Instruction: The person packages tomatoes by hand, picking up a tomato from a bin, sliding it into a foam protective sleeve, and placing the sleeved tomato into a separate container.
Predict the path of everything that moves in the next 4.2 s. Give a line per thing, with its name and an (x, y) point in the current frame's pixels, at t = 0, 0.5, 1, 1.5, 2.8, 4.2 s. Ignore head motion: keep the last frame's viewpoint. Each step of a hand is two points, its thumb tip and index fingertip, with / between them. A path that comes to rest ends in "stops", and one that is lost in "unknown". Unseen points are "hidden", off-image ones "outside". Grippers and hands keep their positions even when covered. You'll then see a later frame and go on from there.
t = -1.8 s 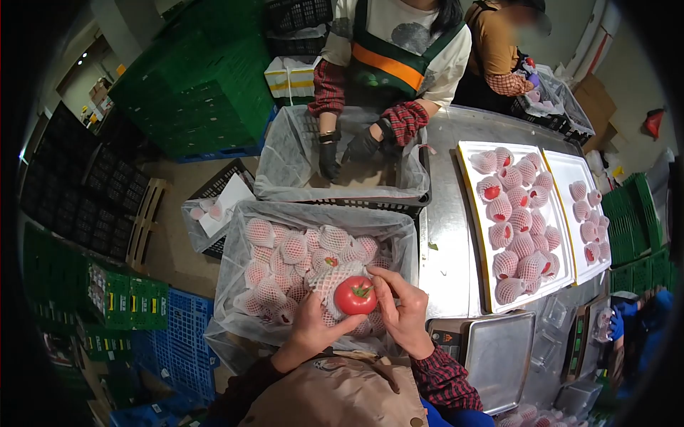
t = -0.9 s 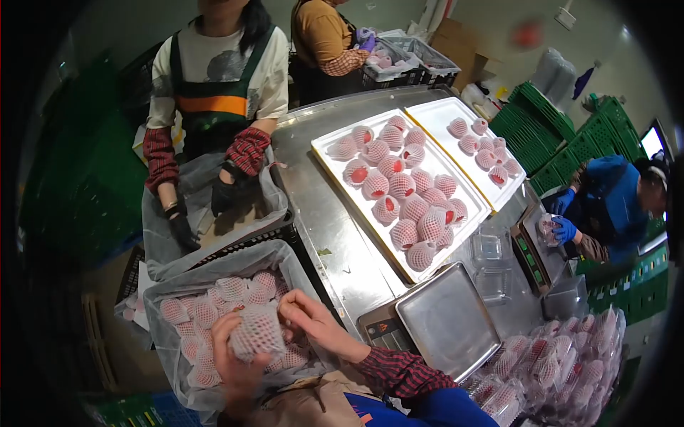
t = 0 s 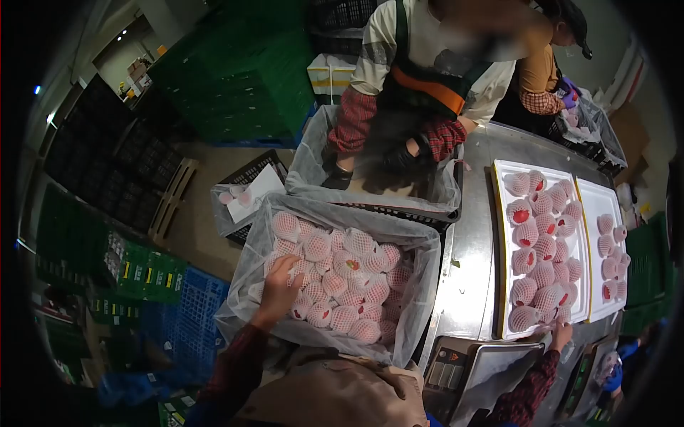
red tomato: (302, 272) (320, 253) (345, 286) (345, 291) (373, 300) (376, 310)
white foam net sleeve: (302, 272) (320, 253) (345, 286) (371, 287) (341, 278) (359, 286)
left hand: (302, 276)/(297, 257) (319, 252)/(321, 237) (330, 283)/(338, 269) (345, 293)/(346, 271) (355, 317)/(343, 281) (376, 338)/(363, 294)
right hand: (562, 315)/(563, 322) (460, 300)/(464, 284) (354, 299)/(356, 280) (393, 281)/(382, 282) (403, 295)/(383, 274) (403, 290)/(387, 292)

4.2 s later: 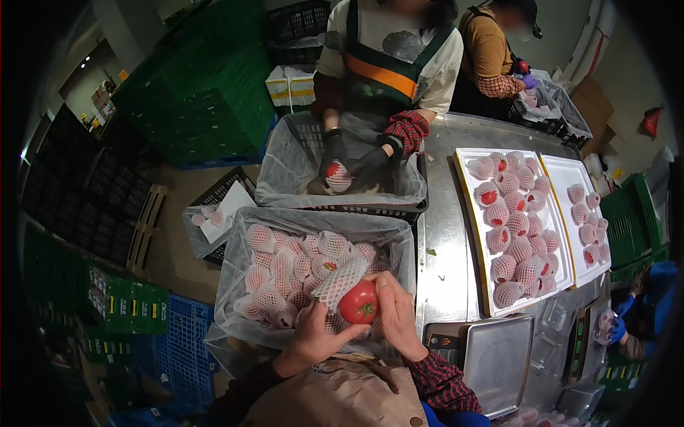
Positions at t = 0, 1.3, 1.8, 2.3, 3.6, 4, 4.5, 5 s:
red tomato: (359, 302) (364, 297) (381, 303) (355, 298) (568, 259) (559, 276) stops
white foam net sleeve: (339, 282) (328, 286) (340, 279) (342, 283) (568, 259) (559, 276) stops
left hand: (364, 331)/(344, 289) (360, 327)/(338, 289) (369, 335)/(347, 288) (351, 311)/(347, 284) (339, 305)/(339, 285) (303, 308)/(298, 293) (260, 248)/(269, 230) (275, 258)/(285, 249)
right hand: (382, 278)/(366, 284) (381, 296)/(360, 279) (390, 274)/(358, 290) (394, 277)/(375, 289) (565, 262)/(570, 256) (563, 279)/(564, 280) (533, 278)/(533, 271) (358, 282)/(356, 264)

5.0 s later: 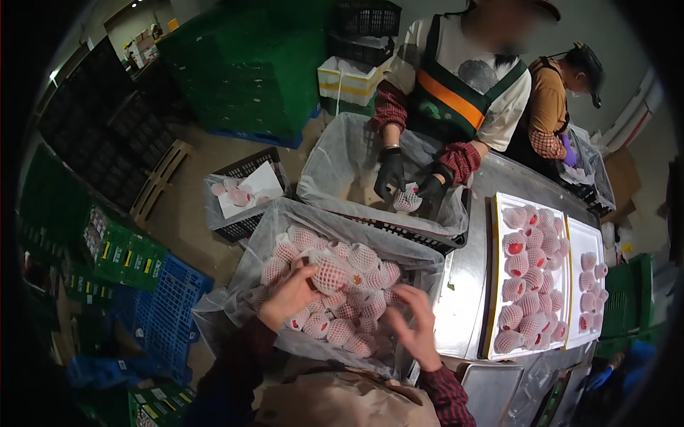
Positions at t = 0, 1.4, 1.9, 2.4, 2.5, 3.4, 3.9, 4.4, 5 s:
red tomato: (328, 275) (384, 313) (385, 313) (374, 307) (378, 312) (384, 310) (375, 309) (364, 310) (414, 269)
white foam net sleeve: (328, 275) (362, 296) (364, 301) (359, 299) (356, 300) (371, 298) (377, 293) (379, 323) (348, 312)
left hand: (312, 265)/(323, 256) (373, 322)/(366, 301) (380, 338)/(377, 305) (362, 309)/(366, 302) (357, 305)/(361, 305) (390, 340)/(384, 299) (382, 331)/(373, 299) (354, 292)/(377, 296) (332, 300)/(332, 300)
right hand: (396, 310)/(400, 293) (411, 316)/(395, 293) (417, 307)/(378, 316) (392, 328)/(410, 302) (384, 332)/(405, 300) (424, 314)/(397, 318) (407, 327)/(399, 327) (408, 311)/(400, 306) (439, 273)/(415, 250)

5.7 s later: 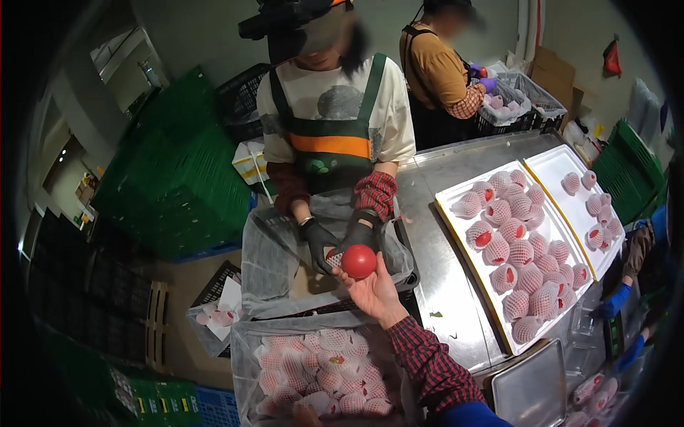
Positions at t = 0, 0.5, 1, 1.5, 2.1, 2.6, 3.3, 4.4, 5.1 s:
red tomato: (358, 262) (346, 263) (346, 269) (346, 275) (325, 287) (325, 287) (324, 282) (291, 382) (295, 419)
white foam net sleeve: (314, 406) (316, 407) hidden hidden (319, 422) (321, 417) (314, 413) (253, 400) (275, 413)
right hand: (380, 251)/(346, 253) (342, 277)/(354, 245) unknown

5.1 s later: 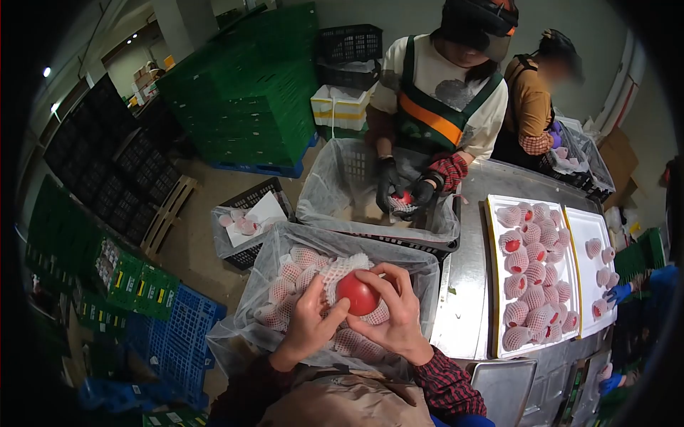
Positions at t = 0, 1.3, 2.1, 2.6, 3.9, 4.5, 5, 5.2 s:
red tomato: (358, 292) (263, 219) stops
white foam net sleeve: (344, 280) (264, 220) stops
red tomato: hidden hidden (317, 277) (338, 311) (365, 307) (385, 306) (386, 325) (387, 314)
white foam net sleeve: hidden hidden (318, 275) (359, 302) (357, 288) (356, 295) (388, 313) (393, 308)
left hand: (345, 305)/(337, 281) (243, 223)/(227, 211) (320, 278)/(317, 269) (333, 311)/(345, 300) (350, 312)/(348, 296) (363, 324)/(354, 301) (363, 335)/(373, 299) (367, 325)/(368, 295)
right hand: (354, 312)/(362, 274) (331, 303)/(333, 300) (363, 308)/(368, 301) (379, 286)/(375, 286) (390, 307)/(373, 312) (410, 295)/(365, 305) (392, 309)/(376, 306) (399, 322)/(400, 317)

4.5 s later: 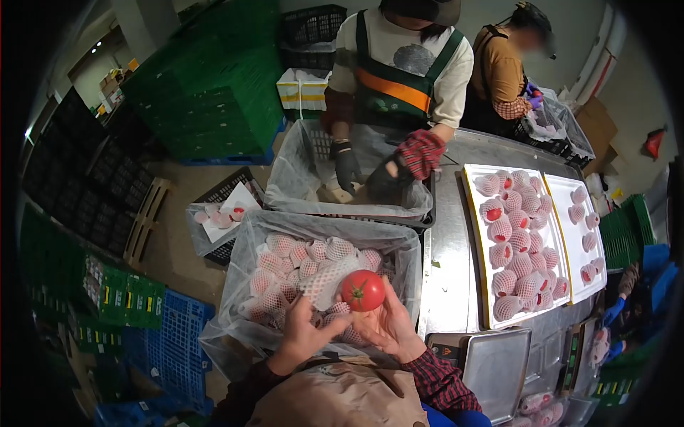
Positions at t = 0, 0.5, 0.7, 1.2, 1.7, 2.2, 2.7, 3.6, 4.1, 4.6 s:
red tomato: (362, 290) (365, 312) (364, 299) (459, 268) (528, 245) stops
white foam net sleeve: (329, 281) (366, 297) (370, 291) (459, 268) (528, 245) stops
red tomato: hidden hidden hidden hidden (323, 252) (355, 264) (348, 278) (353, 292) (371, 295) (362, 286)
white foam net sleeve: hidden hidden hidden hidden (323, 252) (355, 262) (349, 272) (346, 264) (347, 272) (353, 270)
left hand: (343, 310)/(331, 286) (343, 323)/(351, 283) (347, 311)/(345, 278) (376, 306)/(382, 282) (346, 257)/(330, 239) (341, 259)/(349, 257) (345, 282)/(340, 268) (361, 318)/(348, 278) (367, 320)/(356, 277) (344, 296)/(352, 275)
right hand: (389, 275)/(343, 290) (373, 291)/(356, 289) (381, 305)/(381, 299) (459, 268)/(471, 257) (517, 260)/(529, 245) (375, 276)/(379, 253) (358, 283)/(362, 263) (373, 298)/(383, 272) (398, 276)/(366, 285) (386, 294)/(372, 297)

